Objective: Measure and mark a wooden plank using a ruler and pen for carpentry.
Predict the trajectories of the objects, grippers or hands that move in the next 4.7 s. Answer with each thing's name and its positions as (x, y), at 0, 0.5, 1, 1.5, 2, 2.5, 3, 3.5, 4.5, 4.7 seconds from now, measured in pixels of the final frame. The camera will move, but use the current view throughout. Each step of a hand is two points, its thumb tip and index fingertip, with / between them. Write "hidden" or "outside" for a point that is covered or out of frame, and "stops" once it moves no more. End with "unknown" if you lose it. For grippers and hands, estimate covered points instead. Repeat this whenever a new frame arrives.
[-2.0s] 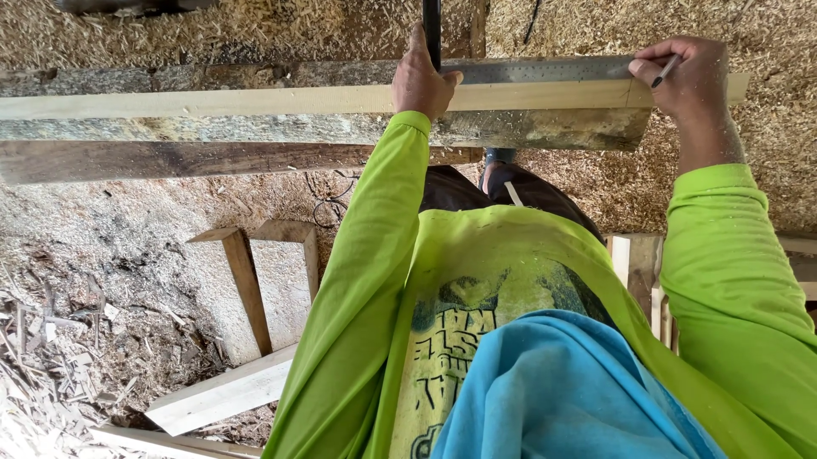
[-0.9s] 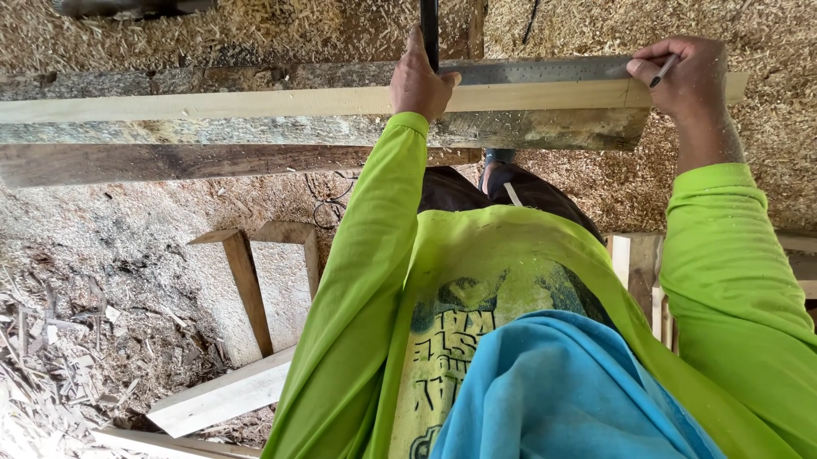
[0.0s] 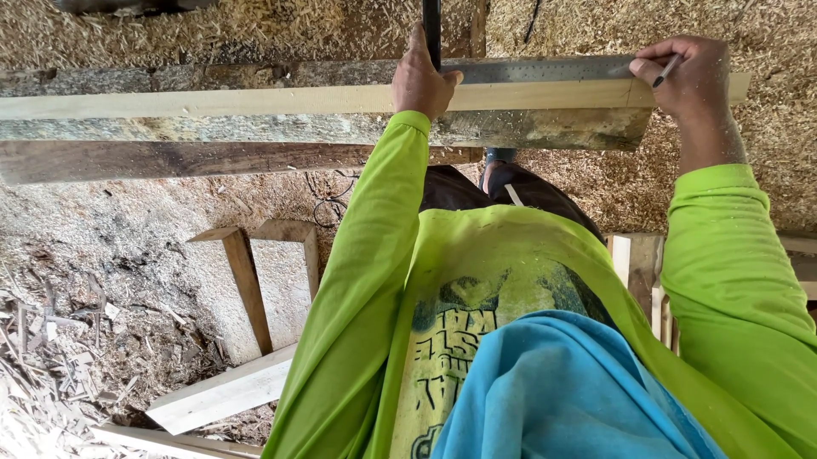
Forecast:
steel try square with black handle: (517, 70) (518, 70) (518, 70) (518, 70) (520, 71) (505, 69) (510, 67) (510, 69) (526, 115) (517, 154)
white pen with black ends: (668, 70) (668, 71) (668, 70) (668, 69) (681, 62) (550, 87) (542, 88) (541, 89) (619, 125) (620, 174)
left hand: (458, 73)/(414, 21) (458, 74)/(415, 20) (459, 74)/(415, 19) (458, 74)/(414, 20) (459, 74)/(415, 19) (465, 74)/(421, 19) (470, 73)/(424, 20) (471, 73)/(424, 18) (458, 122)/(408, 46) (467, 181)/(454, 132)
right hand: (638, 63)/(641, 60) (639, 64)/(640, 61) (639, 63)/(641, 60) (638, 64)/(642, 59) (655, 39)/(654, 45) (514, 70)/(513, 75) (502, 79)/(505, 82) (502, 81)/(505, 83) (538, 137)/(564, 98) (519, 178)/(560, 128)

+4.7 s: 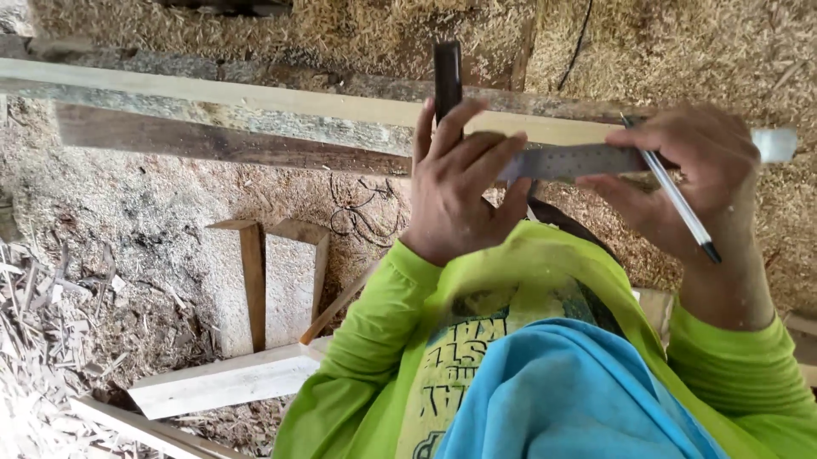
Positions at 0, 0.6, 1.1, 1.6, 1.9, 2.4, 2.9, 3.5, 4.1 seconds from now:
steel try square with black handle: (574, 161) (557, 189) (556, 188) (559, 190) (560, 189) (564, 190) (542, 192) (457, 273) (317, 371)
white pen with black ends: (671, 189) (660, 221) (656, 219) (656, 221) (656, 220) (656, 222) (629, 216) (511, 269) (339, 354)
left hand: (523, 180)/(520, 132) (514, 206)/(514, 168) (515, 205)/(512, 169) (516, 206)/(513, 170) (516, 206)/(513, 170) (521, 208)/(514, 175) (514, 207)/(503, 179) (458, 288)/(439, 281) (324, 378)/(316, 365)
right hand: (572, 183)/(618, 142) (567, 209)/(602, 166) (564, 211)/(600, 167) (564, 209)/(600, 167) (565, 209)/(599, 169) (568, 208)/(600, 171) (549, 211)/(578, 175) (468, 291)/(463, 256) (326, 372)/(317, 343)

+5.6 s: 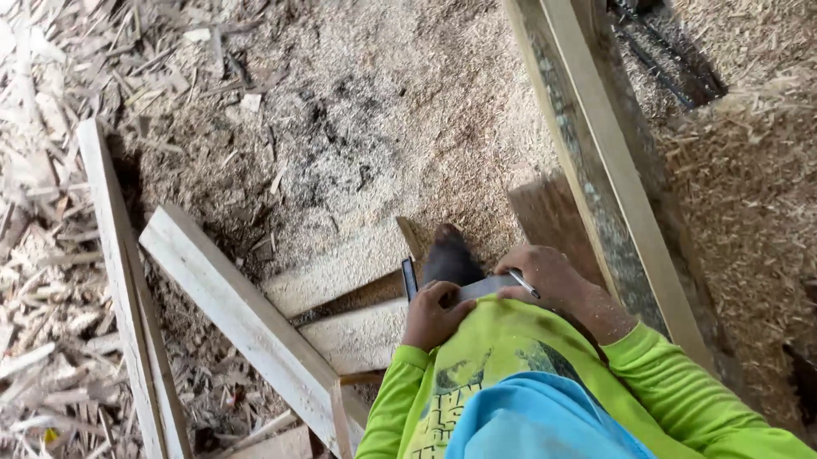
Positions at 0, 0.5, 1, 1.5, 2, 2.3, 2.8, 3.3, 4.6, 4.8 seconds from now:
steel try square with black handle: (479, 289) (490, 164) (474, 59) (608, 34) (718, 85) (708, 84) (708, 82) (711, 74) (733, 89) (719, 100)
white pen with black ends: (523, 283) (548, 172) (604, 73) (601, 108) (670, 156) (655, 146) (651, 146) (694, 156) (752, 203) (767, 191)
left hand: (472, 304)/(455, 291) (470, 169)/(465, 155) (451, 61)/(453, 55) (565, 93)/(585, 71) (642, 118)/(686, 103) (648, 116)/(675, 106) (641, 116)/(668, 107) (635, 113)/(665, 103) (713, 82)/(751, 68) (699, 91)/(731, 85)
right hand: (500, 295)/(501, 271) (520, 175)/(524, 163) (587, 40)/(594, 31) (572, 100)/(563, 108) (652, 132)/(649, 129) (649, 127)/(640, 127) (643, 130)/(633, 132) (714, 137)/(680, 134) (740, 178)/(731, 182) (750, 178)/(754, 181)

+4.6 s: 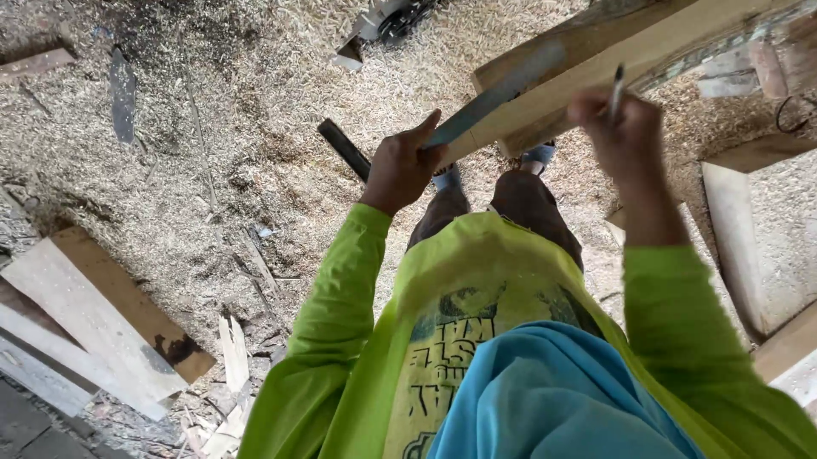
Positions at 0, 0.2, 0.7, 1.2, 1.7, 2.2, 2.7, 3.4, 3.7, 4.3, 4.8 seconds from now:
steel try square with black handle: (457, 124) (462, 116) (465, 109) (450, 117) (481, 100) (457, 104) (456, 112) (444, 82) (509, 111) (449, 161) (438, 126)
white pen with black ends: (617, 92) (597, 32) (572, 29) (601, 50) (543, 147) (507, 146) (513, 144) (547, 170) (623, 95) (565, 95) (541, 73)
left hand: (444, 146)/(436, 104) (447, 139)/(447, 102) (446, 133)/(446, 102) (445, 146)/(439, 134) (499, 121)/(474, 110) (473, 184)/(475, 151) (470, 185)/(471, 152) (479, 128)/(441, 84) (472, 202)/(473, 167) (419, 173)/(414, 165) (413, 139)/(408, 127)
right hand: (574, 109)/(575, 103) (571, 55)/(576, 43) (558, 52)/(561, 50) (567, 67)/(568, 80) (516, 161)/(522, 162) (483, 149)/(508, 167) (489, 138)/(489, 130) (531, 173)/(549, 193) (591, 112)/(558, 105) (517, 127)/(526, 113) (522, 97)/(538, 90)

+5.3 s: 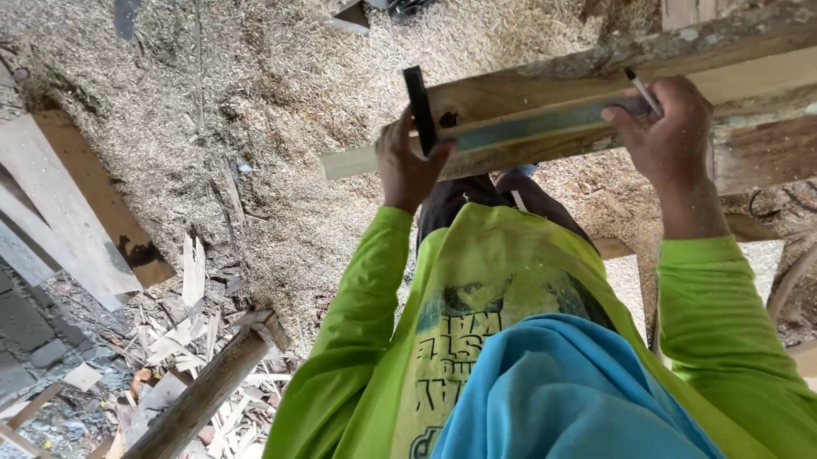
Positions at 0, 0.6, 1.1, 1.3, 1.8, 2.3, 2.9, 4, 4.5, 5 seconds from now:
steel try square with black handle: (517, 129) (516, 127) (498, 102) (495, 98) (487, 98) (487, 95) (476, 100) (478, 102) (488, 106) (496, 101)
white pen with black ends: (643, 92) (651, 84) (640, 65) (641, 69) (651, 69) (645, 66) (635, 65) (631, 68) (694, 77) (689, 116)
left hand: (450, 142)/(409, 103) (456, 147)/(411, 102) (431, 114)/(389, 71) (424, 111)/(393, 84) (423, 113)/(392, 96) unknown
right hand: (610, 114)/(634, 116) (618, 109)/(643, 105) (614, 88)/(633, 88) (610, 89)/(628, 85) (610, 92)/(634, 62) (602, 87)/(625, 67) (593, 85)/(618, 80) (594, 90)/(623, 79) (638, 70)/(658, 66) (685, 97)/(662, 83)

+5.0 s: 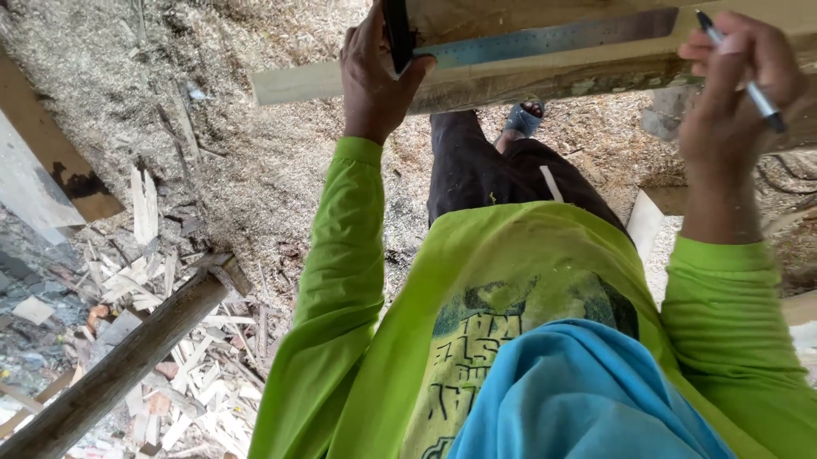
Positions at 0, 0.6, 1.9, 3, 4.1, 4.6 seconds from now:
steel try square with black handle: (513, 45) (499, 48) (493, 57) (535, 235) (572, 282) (518, 169)
white pen with black ends: (740, 71) (706, 72) (687, 87) (710, 171) (675, 177) (689, 212)
left hand: (430, 60)/outside (418, 66)/(372, 7) (414, 71)/(380, 12) (500, 143)/(499, 127) (565, 210)/(574, 189) (437, 90)/(430, 104)
right hand: (742, 47)/(714, 29) (693, 47)/(682, 45) (673, 57)/(666, 55) (669, 170)/(644, 156) (620, 192)/(607, 177) (630, 211)/(620, 194)

